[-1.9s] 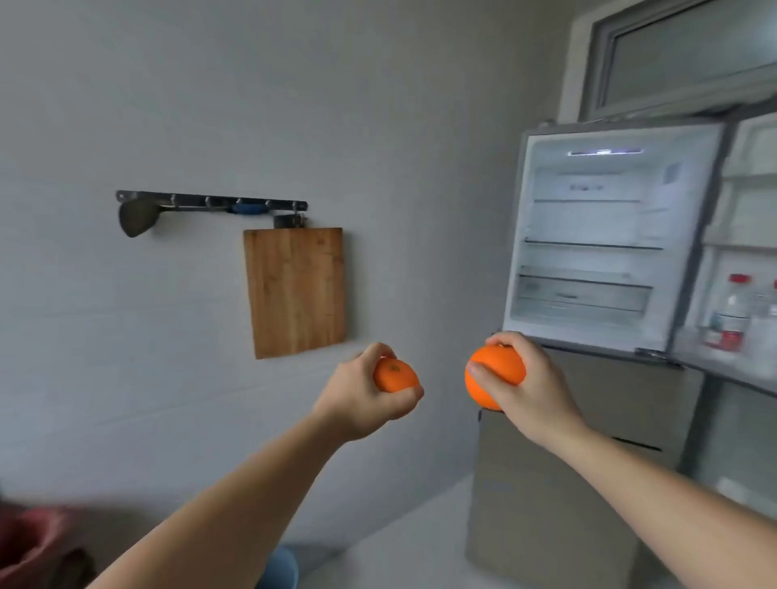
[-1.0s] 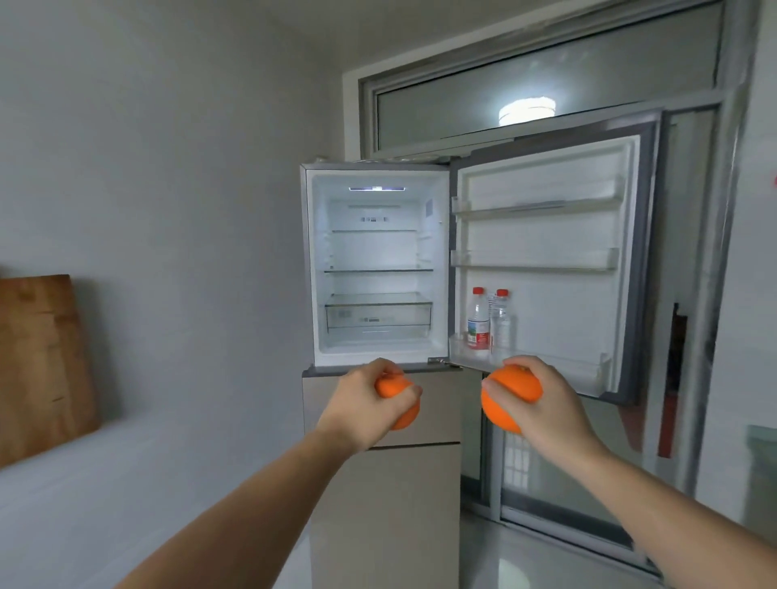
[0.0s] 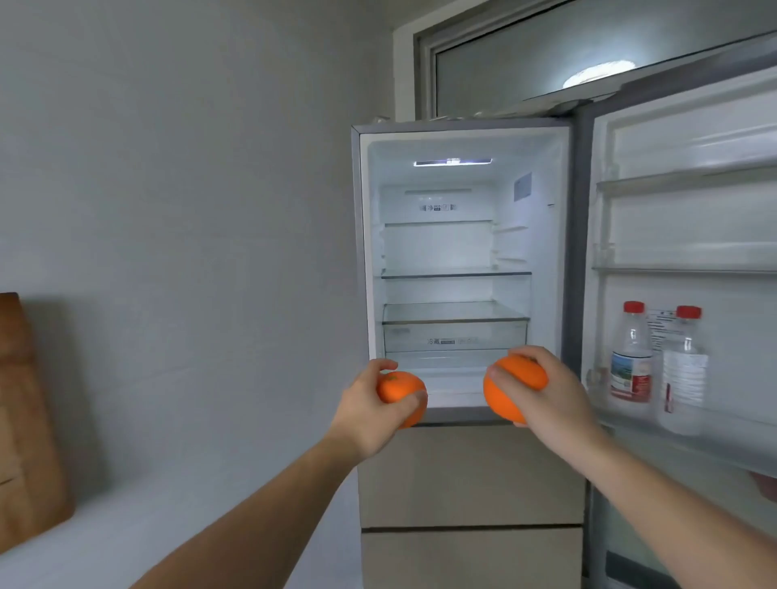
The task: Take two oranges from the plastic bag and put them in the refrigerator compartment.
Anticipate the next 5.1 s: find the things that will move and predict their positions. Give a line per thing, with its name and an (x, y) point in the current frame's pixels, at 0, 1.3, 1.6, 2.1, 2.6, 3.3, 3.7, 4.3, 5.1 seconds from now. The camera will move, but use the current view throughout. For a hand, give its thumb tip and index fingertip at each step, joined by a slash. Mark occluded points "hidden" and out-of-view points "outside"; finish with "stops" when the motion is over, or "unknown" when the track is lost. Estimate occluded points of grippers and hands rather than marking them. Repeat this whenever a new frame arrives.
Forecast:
small orange: (401, 397) (414, 303) (418, 303) (416, 302) (407, 301) (411, 295) (403, 298) (403, 298) hidden
large orange: (515, 387) (442, 301) (445, 299) (439, 299) (428, 296) (430, 292) (427, 294) (427, 294) hidden
left hand: (422, 390)/(399, 360) (425, 307)/(410, 290) (428, 304)/(409, 290) (424, 303)/(407, 293) (415, 301)/(404, 296) (421, 300)/(414, 300) (430, 306)/(427, 295) (461, 340)/(463, 325) (726, 406)/(744, 389)
right hand: (489, 368)/(506, 347) (432, 304)/(446, 286) (435, 302)/(450, 287) (432, 303)/(441, 292) (422, 299)/(428, 291) (426, 300)/(434, 293) (436, 301)/(447, 284) (486, 335)/(498, 313) outside

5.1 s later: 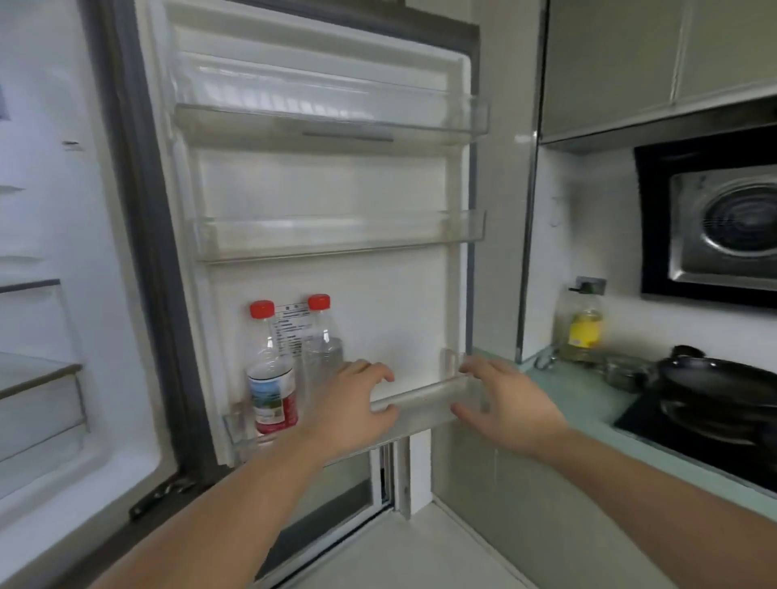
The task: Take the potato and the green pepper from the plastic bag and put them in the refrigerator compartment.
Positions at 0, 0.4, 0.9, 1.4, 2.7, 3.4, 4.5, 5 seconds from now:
left hand: (396, 399)/(397, 373) (527, 439)/(529, 407) outside unknown
right hand: (452, 400)/(456, 363) (598, 449)/(628, 415) unknown

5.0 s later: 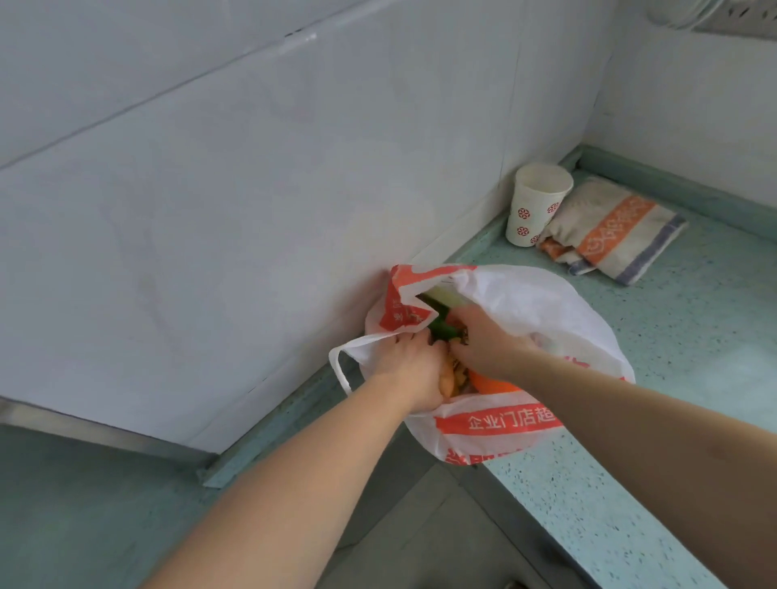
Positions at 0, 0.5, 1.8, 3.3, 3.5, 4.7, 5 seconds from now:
potato: (447, 378) (448, 395) (422, 328) hidden hidden hidden hidden
green bell pepper: (442, 323) hidden (550, 344) hidden hidden hidden hidden
left hand: (456, 386)/(442, 356) (471, 423)/(453, 380) (472, 338)/(437, 280) unknown
right hand: (451, 337)/(441, 330) (422, 324)/(426, 276) (497, 344)/(530, 291) unknown

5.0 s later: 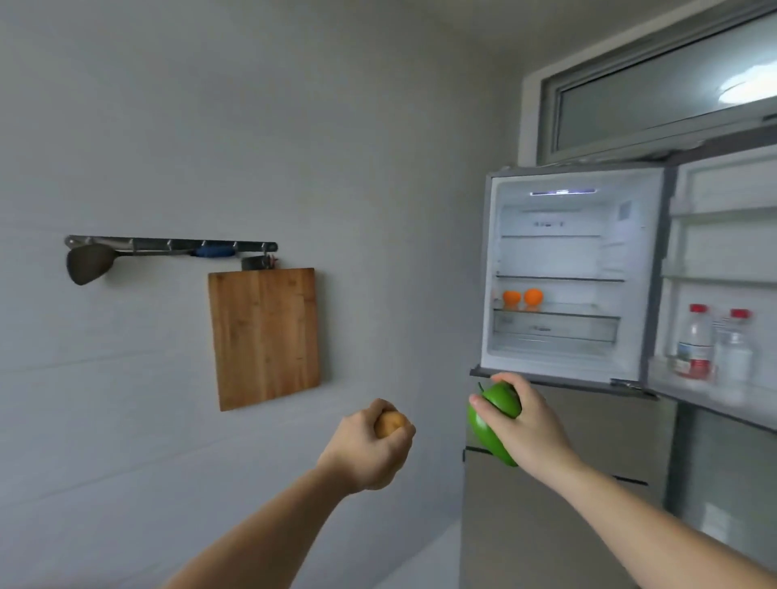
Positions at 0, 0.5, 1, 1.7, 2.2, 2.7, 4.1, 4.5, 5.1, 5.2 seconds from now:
potato: (391, 426) (496, 411) (563, 405) (546, 353) (525, 348) (526, 330) (523, 306) (518, 305) (508, 303) (507, 303)
green bell pepper: (495, 420) (611, 440) (700, 468) (616, 364) (575, 355) (577, 339) (548, 300) (541, 298) (533, 297) (533, 297)
left hand: (409, 425)/(402, 422) (510, 407)/(502, 383) (606, 436)/(581, 378) (559, 355)/(540, 324) (538, 347)/(523, 327) (543, 325)/(529, 311) (531, 302)/(527, 294) (527, 299)/(521, 293) (514, 298)/(507, 293) (513, 298)/(506, 293)
right hand: (470, 399)/(486, 384) (580, 405)/(603, 391) (671, 432)/(702, 412) (593, 344)/(619, 338) (559, 340)/(573, 340) (567, 325)/(576, 321) (542, 299)/(553, 286) (535, 297)/(543, 288) (526, 296)/(536, 291) (526, 296)/(537, 291)

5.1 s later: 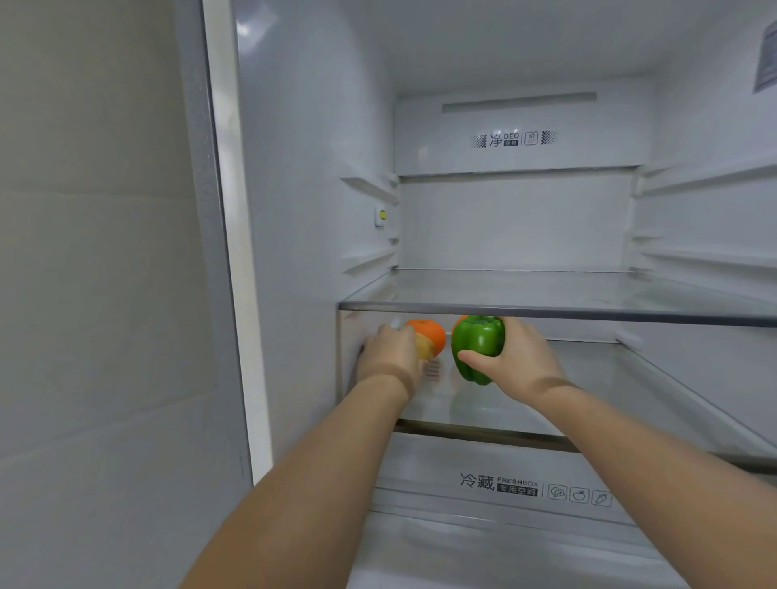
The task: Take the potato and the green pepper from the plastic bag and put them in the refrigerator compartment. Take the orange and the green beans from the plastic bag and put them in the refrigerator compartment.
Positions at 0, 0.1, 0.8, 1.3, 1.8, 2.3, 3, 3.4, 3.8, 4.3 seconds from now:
left hand: (423, 354)/(407, 334) (423, 353)/(405, 335) (432, 369)/(408, 324) (439, 387)/(423, 346) (437, 467)/(442, 401) outside unknown
right hand: (457, 353)/(487, 329) (459, 353)/(490, 329) (450, 357)/(485, 324) (477, 383)/(533, 323) (506, 510)/(568, 418) unknown

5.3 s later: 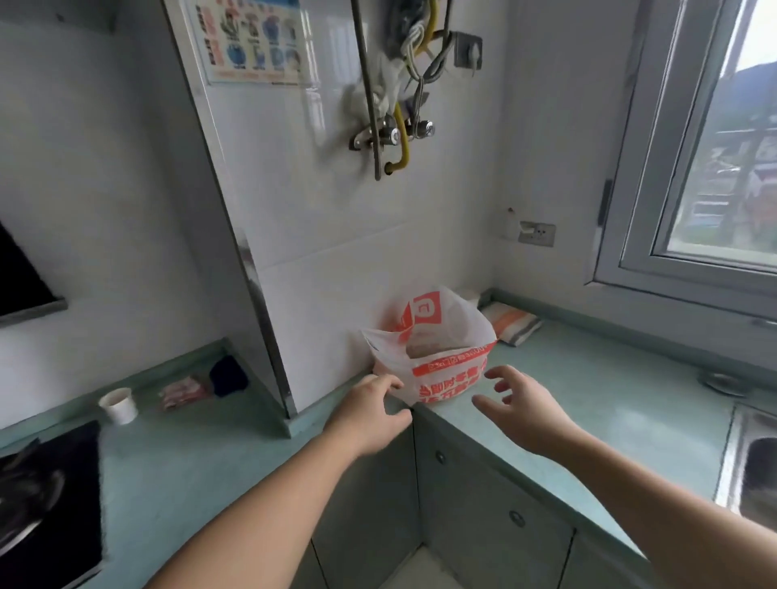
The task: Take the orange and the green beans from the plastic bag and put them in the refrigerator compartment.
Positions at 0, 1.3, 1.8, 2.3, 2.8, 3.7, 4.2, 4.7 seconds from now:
orange: hidden hidden (397, 378) (404, 345) (413, 304) outside hidden hidden
long green bean: hidden (440, 337) (438, 349) (436, 330) (445, 283) outside hidden hidden
left hand: (410, 406)/(403, 382) (407, 361)/(412, 359) (394, 377)/(394, 363) (418, 351)/(404, 339) (426, 316)/(415, 291) outside unknown
right hand: (468, 390)/(479, 373) (449, 346)/(437, 347) (432, 356)/(426, 354) (434, 333)/(436, 340) (437, 281)/(435, 283) outside unknown

